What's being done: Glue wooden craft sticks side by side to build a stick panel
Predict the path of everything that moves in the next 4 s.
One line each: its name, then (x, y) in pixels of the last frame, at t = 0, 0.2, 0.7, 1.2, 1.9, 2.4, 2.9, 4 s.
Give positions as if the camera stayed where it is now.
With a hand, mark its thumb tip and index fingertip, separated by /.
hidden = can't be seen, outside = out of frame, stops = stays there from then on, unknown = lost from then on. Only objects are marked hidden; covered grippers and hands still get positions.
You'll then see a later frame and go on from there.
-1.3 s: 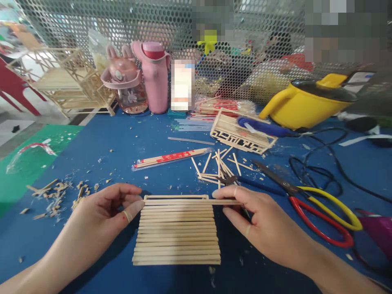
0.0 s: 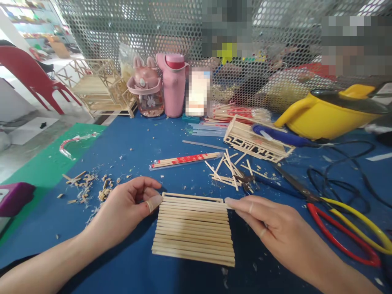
wooden craft stick: (196, 203) (196, 202) (197, 202) (198, 202) (197, 202) (197, 202) (197, 204) (231, 204)
left hand: (167, 195)/(162, 189) (166, 188)/(161, 186) (166, 189)/(164, 186) (168, 190)/(167, 188) (162, 190)/(166, 187) (163, 192)/(166, 188) (164, 190)/(161, 183) (225, 205)/(228, 200)
right hand: (244, 210)/(224, 203) (241, 209)/(224, 204) (240, 210)/(224, 202) (242, 210)/(224, 204) (243, 209)/(224, 206) (239, 210)/(223, 203) (237, 209)/(225, 207) (236, 206)/(234, 210)

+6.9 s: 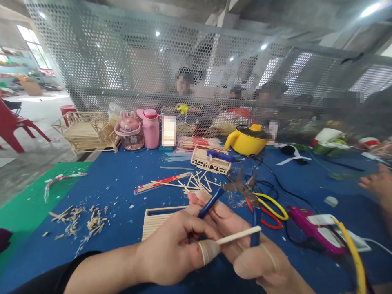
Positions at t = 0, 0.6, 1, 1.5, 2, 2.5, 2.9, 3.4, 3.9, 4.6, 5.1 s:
wooden craft stick: (228, 238) (197, 187) (198, 192) (200, 201) (181, 202) (187, 209) (178, 210) (169, 212) stops
blue-handled cutting pliers: (239, 194) (217, 206) (211, 208) (211, 212) (228, 200) (219, 203) (211, 197) stops
left hand: (221, 242)/(222, 252) (193, 193)/(194, 206) (195, 196)/(197, 210) (200, 203)/(198, 213) (172, 201)/(184, 210) (178, 211)/(187, 214) (173, 211)/(184, 216) (139, 201)/(143, 201) (145, 214)/(149, 216) (141, 211)/(147, 210) (144, 215)/(148, 211)
right hand: (243, 276)/(202, 204) (227, 234)/(207, 197) (222, 233)/(203, 201) (218, 247)/(206, 236) (237, 215)/(225, 202) (215, 207)/(225, 185) (207, 203)/(198, 199) (197, 207)/(183, 209) (197, 207)/(185, 207) (196, 206)/(190, 194) (198, 207)/(187, 207)

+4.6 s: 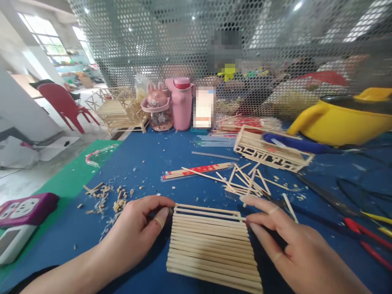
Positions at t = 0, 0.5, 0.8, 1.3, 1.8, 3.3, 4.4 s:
left hand: (169, 207)/(175, 206) (172, 215)/(178, 208) (174, 217)/(176, 212) (165, 213)/(173, 200) (171, 215)/(175, 210) (177, 205)/(166, 185) (174, 208)/(181, 204)
right hand: (254, 219)/(241, 198) (257, 222)/(235, 216) (252, 221)/(238, 219) (246, 221)/(232, 216) (250, 222)/(238, 222) (235, 221)/(238, 225) (236, 219)/(239, 223)

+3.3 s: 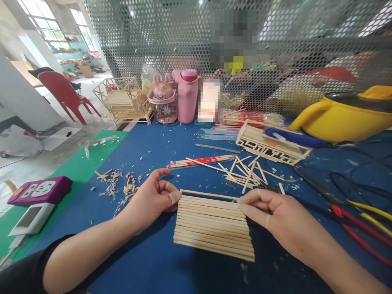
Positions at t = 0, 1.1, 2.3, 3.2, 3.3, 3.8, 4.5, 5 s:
left hand: (184, 189)/(173, 173) (181, 192)/(187, 189) (184, 195)/(187, 191) (184, 194)/(187, 190) (182, 193)/(187, 190) (180, 189)/(183, 185) (175, 211)/(169, 175) (183, 227)/(174, 184)
right hand: (236, 204)/(238, 208) (237, 202)/(238, 206) (243, 202)/(244, 207) (241, 206)/(236, 206) (240, 207)/(235, 204) (240, 206)/(236, 202) (254, 205)/(246, 192) (255, 210)/(243, 194)

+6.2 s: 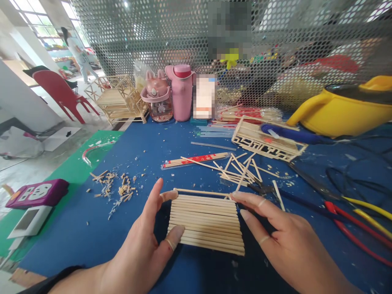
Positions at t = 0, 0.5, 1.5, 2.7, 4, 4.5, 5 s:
wooden craft stick: (203, 197) (204, 198) (193, 197) (222, 202) (222, 202) (222, 202) (224, 199)
blue-handled cutting pliers: (273, 191) (273, 191) (273, 191) (273, 191) (278, 204) (306, 216) (347, 234)
left hand: (175, 224)/(159, 180) (171, 215)/(152, 174) (162, 210)/(165, 176) (214, 223)/(221, 222) (222, 250)/(220, 231) (229, 257)/(217, 237) (201, 198)/(222, 206)
right hand: (246, 209)/(231, 196) (241, 214)/(226, 196) (222, 222)/(207, 202) (300, 209)/(297, 208) (297, 242)/(318, 266) unknown

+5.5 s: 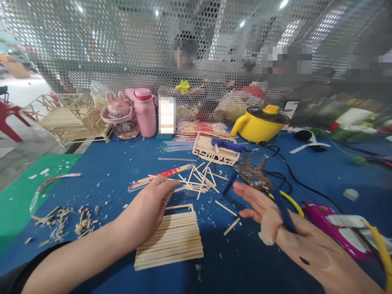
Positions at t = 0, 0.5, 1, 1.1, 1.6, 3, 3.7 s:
wooden craft stick: (178, 190) (184, 203) (180, 176) (179, 177) (184, 182) (186, 188) (174, 185)
blue-handled cutting pliers: (255, 181) (220, 172) (248, 157) (245, 172) (206, 195) (206, 199) (256, 165)
left hand: (169, 193)/(184, 186) (201, 204)/(201, 212) (184, 181)/(188, 193) (179, 178)/(187, 188) (185, 184)/(195, 190) (183, 192)/(194, 194) (174, 187)/(177, 203)
right hand: (268, 221)/(258, 237) (218, 221)/(197, 193) (224, 180)/(207, 160) (218, 198)/(210, 165) (220, 224)/(201, 181) (209, 218)/(196, 185) (241, 199)/(229, 183)

